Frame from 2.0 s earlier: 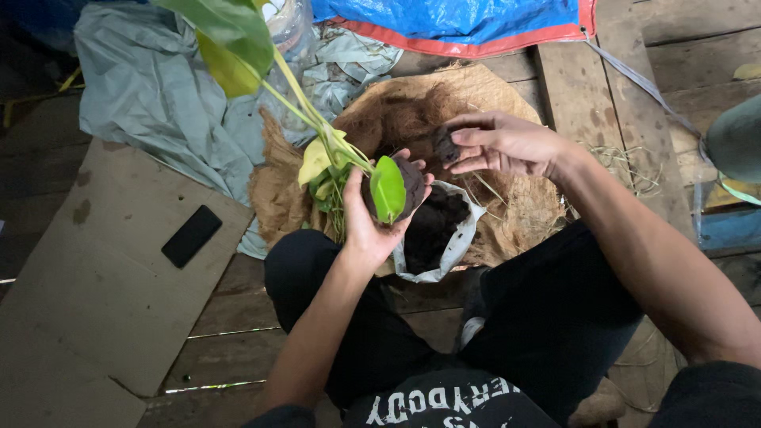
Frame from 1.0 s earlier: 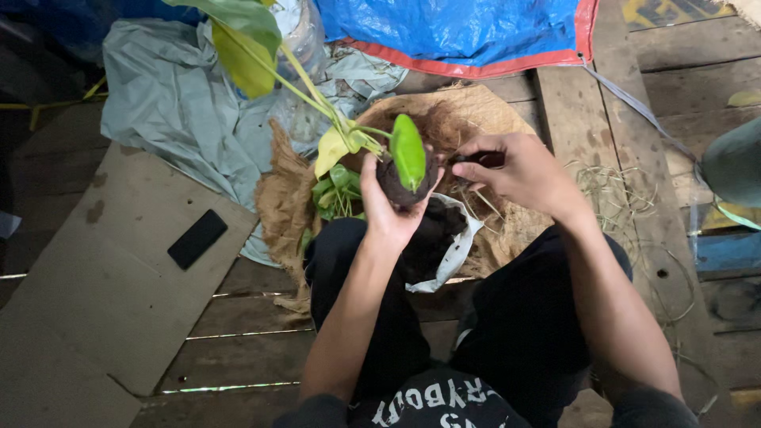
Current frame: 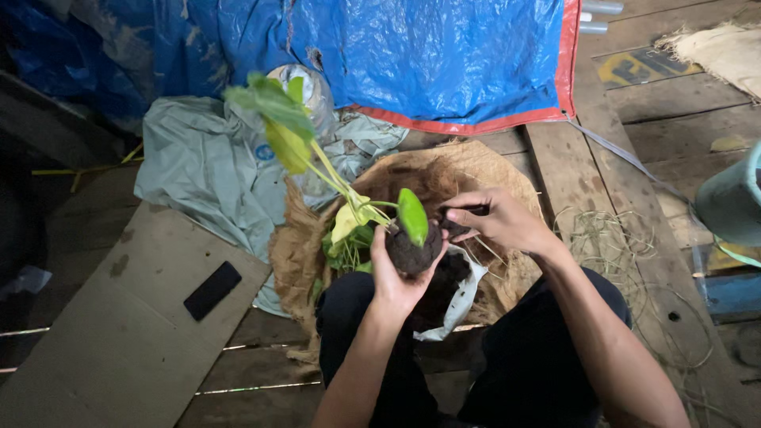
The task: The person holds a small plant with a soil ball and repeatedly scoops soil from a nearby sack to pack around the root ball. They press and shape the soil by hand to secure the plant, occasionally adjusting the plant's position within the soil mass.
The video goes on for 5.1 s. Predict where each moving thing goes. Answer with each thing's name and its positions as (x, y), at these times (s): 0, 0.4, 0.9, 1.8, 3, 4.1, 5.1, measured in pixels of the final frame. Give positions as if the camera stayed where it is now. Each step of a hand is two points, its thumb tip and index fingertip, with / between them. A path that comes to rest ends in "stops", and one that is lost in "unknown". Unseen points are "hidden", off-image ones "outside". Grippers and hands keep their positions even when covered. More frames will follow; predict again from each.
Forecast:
leafy plant with soil ball: (411, 245) (403, 248) (386, 259) (400, 237) (406, 249) (400, 247) (399, 251)
small dark soil clump: (457, 222) (458, 225) (454, 246) (458, 227) hidden hidden hidden
left hand: (379, 226)/(421, 219) (372, 227)/(409, 219) (356, 234)/(393, 228) (378, 219)/(406, 209) (380, 232)/(407, 224) (370, 238)/(400, 224) (377, 233)/(407, 224)
right hand: (451, 215)/(438, 210) (454, 222)/(446, 215) (456, 255)/(445, 234) (457, 227)/(451, 217) (449, 238)/(448, 219) (428, 250)/(426, 232) (425, 259)/(425, 233)

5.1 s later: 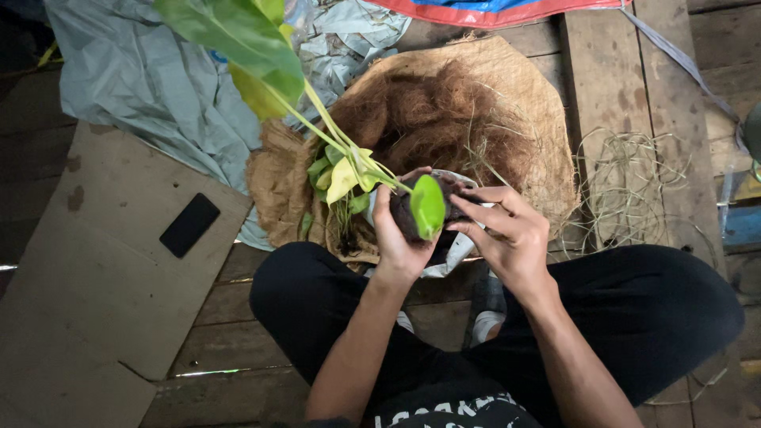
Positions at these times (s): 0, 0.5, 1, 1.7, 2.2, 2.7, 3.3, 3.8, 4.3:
leafy plant with soil ball: (416, 210) (415, 210) (422, 204) (424, 206) (420, 204) (426, 209) (427, 195) (413, 231) (424, 234)
left hand: (385, 179)/(426, 168) (384, 183)/(421, 177) (384, 179)/(419, 171) (382, 187)/(425, 176) (383, 181)/(417, 169) (384, 186)/(421, 174) (386, 182)/(421, 168) (387, 206)/(417, 193) (393, 218)/(417, 201)
right hand: (451, 227)/(456, 196) (460, 225)/(445, 207) (453, 230)/(448, 201) (458, 219)/(463, 201) (456, 227)/(457, 205) (458, 231)/(462, 205) (452, 228)/(459, 191) (456, 263)/(455, 227) (460, 269)/(460, 227)

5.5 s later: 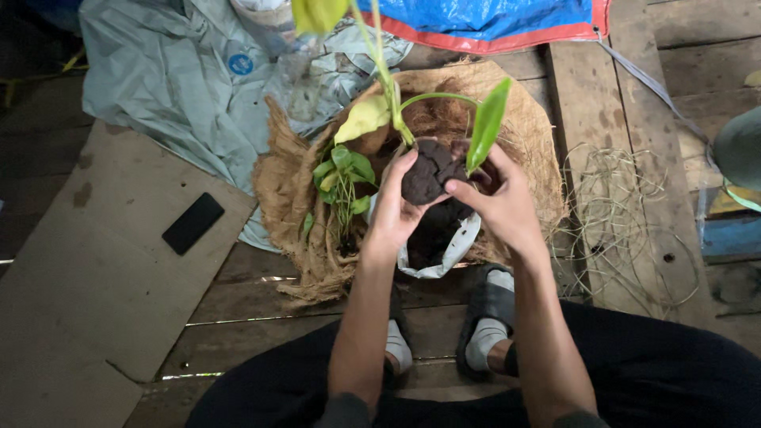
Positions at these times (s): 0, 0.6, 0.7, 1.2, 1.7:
leafy plant with soil ball: (429, 174) (397, 194) (397, 195) (401, 203) (402, 206)
left hand: (407, 157)/(428, 145) (375, 179)/(399, 169) (376, 181)/(399, 170) (383, 188)/(400, 178) (384, 191)/(399, 179)
right hand: (447, 188)/(458, 152) (408, 193)/(408, 154) (410, 200)/(408, 161) (417, 208)/(416, 175) (418, 210)/(417, 179)

